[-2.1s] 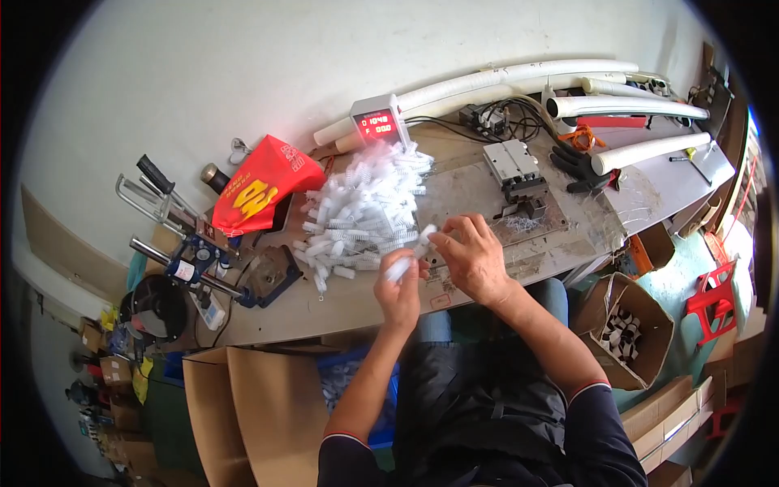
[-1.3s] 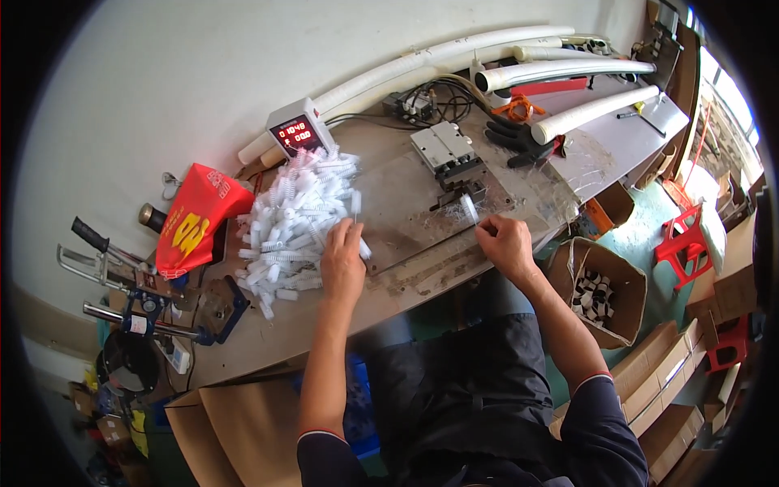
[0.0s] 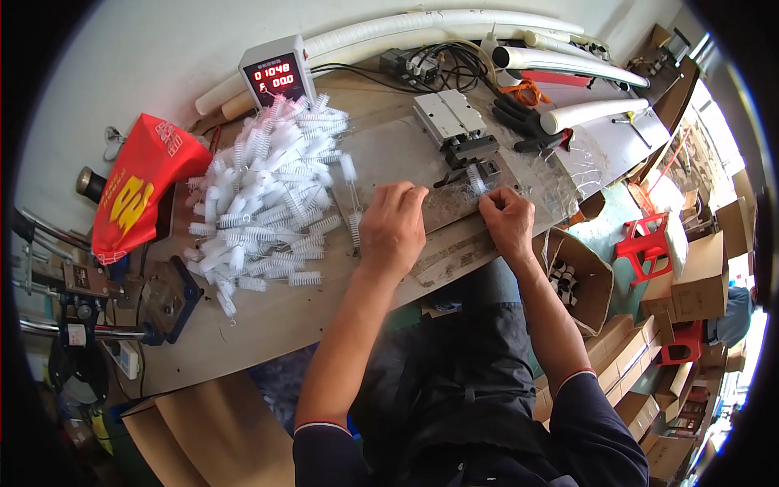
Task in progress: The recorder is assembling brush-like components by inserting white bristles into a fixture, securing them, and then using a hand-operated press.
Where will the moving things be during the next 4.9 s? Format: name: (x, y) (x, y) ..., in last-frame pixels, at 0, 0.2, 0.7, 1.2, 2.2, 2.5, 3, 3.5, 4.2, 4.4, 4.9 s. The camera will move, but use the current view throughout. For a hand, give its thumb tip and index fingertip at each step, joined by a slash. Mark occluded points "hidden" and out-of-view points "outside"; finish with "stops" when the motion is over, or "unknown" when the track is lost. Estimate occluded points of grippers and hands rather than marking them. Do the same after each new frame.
white bristle brush: (476, 180) (477, 181) (478, 182) (473, 184) (461, 188) (463, 190) (465, 195) (456, 205) (336, 220) (400, 225) (450, 207)
white bristle brush: (355, 229) (355, 229) (355, 229) (355, 229) (355, 229) (355, 229) (355, 229) (355, 229) (415, 212) (431, 208) (469, 198)
left hand: (415, 200)/(424, 191) (415, 201)/(422, 193) (415, 201)/(423, 194) (419, 202)/(420, 192) (425, 201)/(433, 193) (428, 203)/(437, 195) (433, 207)/(444, 201) (439, 213)/(455, 194) (339, 226)/(331, 213) (389, 230)/(402, 210) (437, 215)/(459, 197)
right hand: (485, 200)/(488, 202) (487, 198)/(489, 201) (482, 192)/(485, 198) (479, 184)/(481, 196) (477, 194)/(473, 180) (476, 194)/(471, 185) (476, 195)/(472, 190) (461, 208)/(458, 199) (476, 195)/(467, 192) (472, 198)/(469, 192) (478, 217)/(480, 216)

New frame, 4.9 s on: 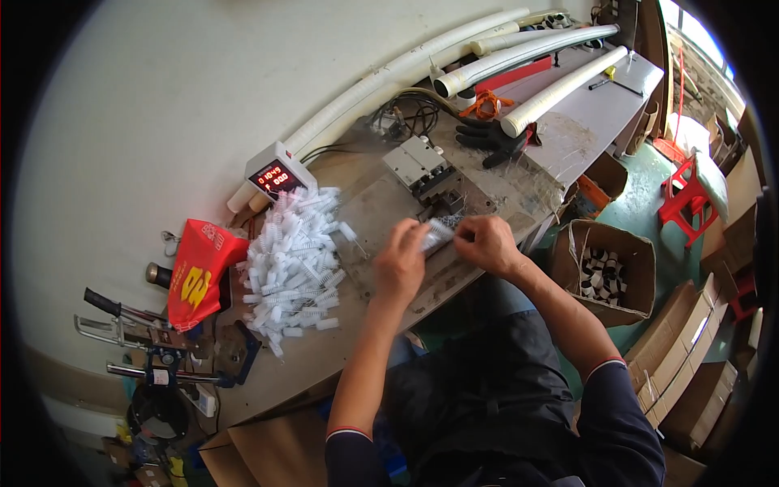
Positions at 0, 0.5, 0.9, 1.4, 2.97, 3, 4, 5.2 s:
white bristle brush: (428, 241) (391, 226) (397, 225) (396, 224) (418, 246) (417, 248) (431, 260) (446, 257)
white bristle brush: (442, 229) (445, 210) (445, 209) (446, 209) (440, 207) (440, 208) (444, 225) (440, 236)
left hand: (421, 250)/(431, 231) (394, 223)/(388, 217) (397, 224)/(391, 217) (396, 226)/(390, 215) (407, 236)/(410, 227) (408, 237)/(411, 229) (429, 243)/(429, 234) (434, 246)/(437, 227)
right hand: (461, 241)/(464, 239) (457, 224)/(465, 224) (462, 222)/(468, 222) (463, 221)/(468, 222) (456, 208)/(458, 206) (455, 208)/(457, 205) (449, 224)/(446, 224) (446, 230)/(449, 233)

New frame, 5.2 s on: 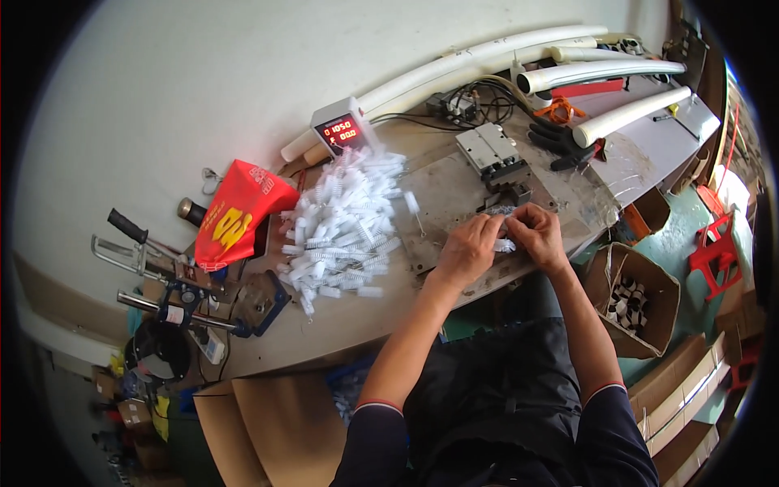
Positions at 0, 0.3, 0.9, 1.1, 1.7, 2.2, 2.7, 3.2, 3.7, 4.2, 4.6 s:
white bristle brush: (503, 246) (449, 220) hidden hidden hidden hidden hidden hidden hidden hidden hidden
white bristle brush: (503, 224) (441, 200) hidden hidden hidden hidden hidden hidden hidden hidden hidden
white bristle brush: (411, 203) (411, 203) (451, 189) (476, 198) (472, 201) (464, 226) (465, 231) (488, 227) (512, 203) (510, 199) hidden
bunch of white bristle brushes: hidden hidden (436, 209) (454, 217) (453, 225) (432, 213) (431, 213) (441, 216) (440, 210) stops
left hand: (492, 234)/(500, 215) (453, 212)/(447, 200) (448, 208)/(437, 203) (468, 215)/(456, 212) (466, 222)/(460, 218) (451, 210)/(449, 210) (453, 214)/(450, 207) (461, 216)/(457, 211) (457, 207)/(450, 201) (458, 204)/(450, 195) (455, 206)/(446, 201)
right hand: (508, 220)/(509, 224) (508, 216)/(508, 214) (503, 213)/(500, 213) (472, 215)/(471, 215) (467, 216)/(473, 214) (478, 240)/(479, 234) (478, 242)/(481, 236) (500, 243)/(503, 239) (521, 217)/(524, 220) (520, 212)/(522, 214) (515, 203)/(523, 210)

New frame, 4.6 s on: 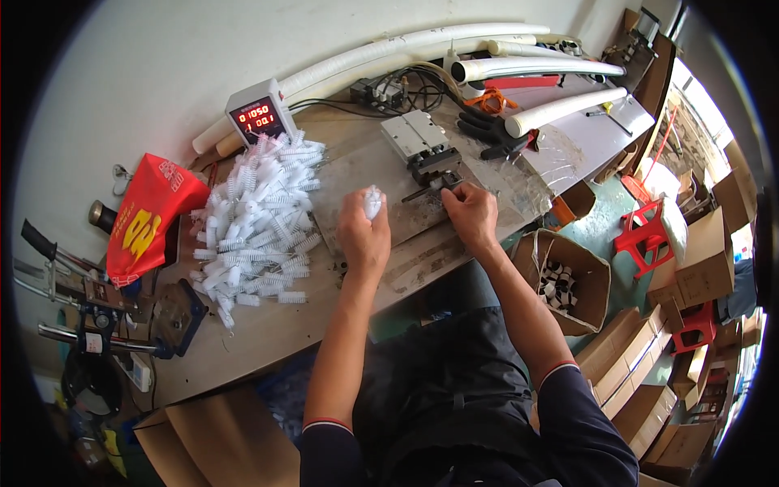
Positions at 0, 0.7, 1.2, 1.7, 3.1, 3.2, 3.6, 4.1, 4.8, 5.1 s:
bunch of white bristle brushes: (371, 202) (393, 203) (393, 214) (402, 217) (321, 279) (347, 264) (354, 227) (347, 200) (380, 203) (383, 203)
white bristle brush: hidden hidden hidden hidden hidden hidden (391, 235) (433, 209) (443, 190) (443, 189)
left hand: (382, 197)/(372, 192) (401, 203)/(392, 194) (386, 213)/(392, 199) (391, 214)/(401, 201) (307, 296)/(306, 276) (335, 282)/(331, 264) (369, 225)/(368, 220) (362, 199)/(361, 194) (383, 200)/(376, 194) (384, 202)/(376, 195)
right hand: (445, 194)/(453, 201) (441, 194)/(447, 201) (447, 190)/(447, 191) (440, 196)/(435, 191) (439, 193)/(434, 188) (441, 199)/(435, 192) (405, 231)/(402, 224) (447, 225)/(451, 227) (453, 203)/(456, 205) (452, 203)/(455, 205)

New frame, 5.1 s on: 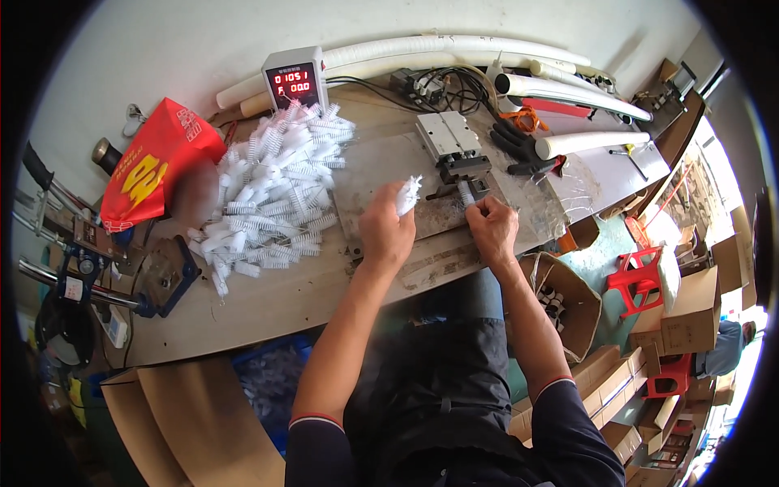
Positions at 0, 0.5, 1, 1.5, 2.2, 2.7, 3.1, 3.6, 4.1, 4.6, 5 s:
bunch of white bristle brushes: (408, 195) (404, 193) (414, 198) (438, 208) (429, 216) (451, 223) (340, 239) (295, 238) (387, 232) (389, 186) (384, 174)
white bristle brush: (466, 194) (463, 188) hidden hidden (455, 203) (453, 207) hidden hidden hidden hidden hidden
white bristle brush: hidden hidden hidden hidden hidden hidden hidden hidden (409, 206) (460, 197) (462, 193)
left hand: (409, 194)/(403, 185) (403, 196)/(401, 183) (414, 203)/(413, 191) (426, 214)/(430, 196) (415, 212)/(425, 202) (427, 221)/(437, 214) (331, 251)/(328, 230) (277, 250)/(282, 234) (409, 236)/(408, 232) (404, 191)/(399, 189) (395, 176)/(390, 177)
right hand: (473, 209)/(475, 211) (470, 199)/(474, 207) (468, 196)/(472, 210) (465, 195)/(468, 209) (473, 211)/(469, 199) (465, 202)/(460, 197) (459, 202)/(456, 202) (455, 204)/(452, 202) (414, 229)/(409, 228) (459, 215)/(460, 218) (467, 210)/(469, 214)

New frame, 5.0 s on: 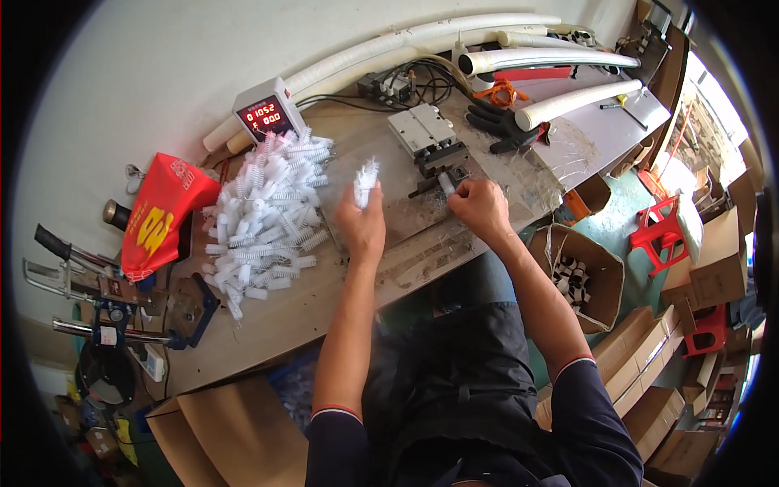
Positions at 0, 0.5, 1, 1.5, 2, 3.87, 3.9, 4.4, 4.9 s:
bunch of white bristle brushes: (365, 183) (374, 182) (406, 191) (415, 197) (417, 214) (326, 243) (325, 237) (251, 241) (301, 232)
left hand: (376, 183)/(373, 184) (379, 186)/(373, 184) (405, 192)/(398, 188) (403, 209)/(406, 189) (397, 216)/(410, 196) (311, 263)/(307, 242) (310, 260)/(306, 240) (256, 232)/(253, 228) (321, 218)/(325, 222)
right hand: (455, 200)/(459, 203) (454, 194)/(459, 198) (452, 192)/(458, 197) (450, 189)/(456, 193) (453, 194)/(450, 179) (451, 196)/(444, 191) (453, 194)/(446, 189) (399, 215)/(394, 211) (366, 234)/(367, 228)

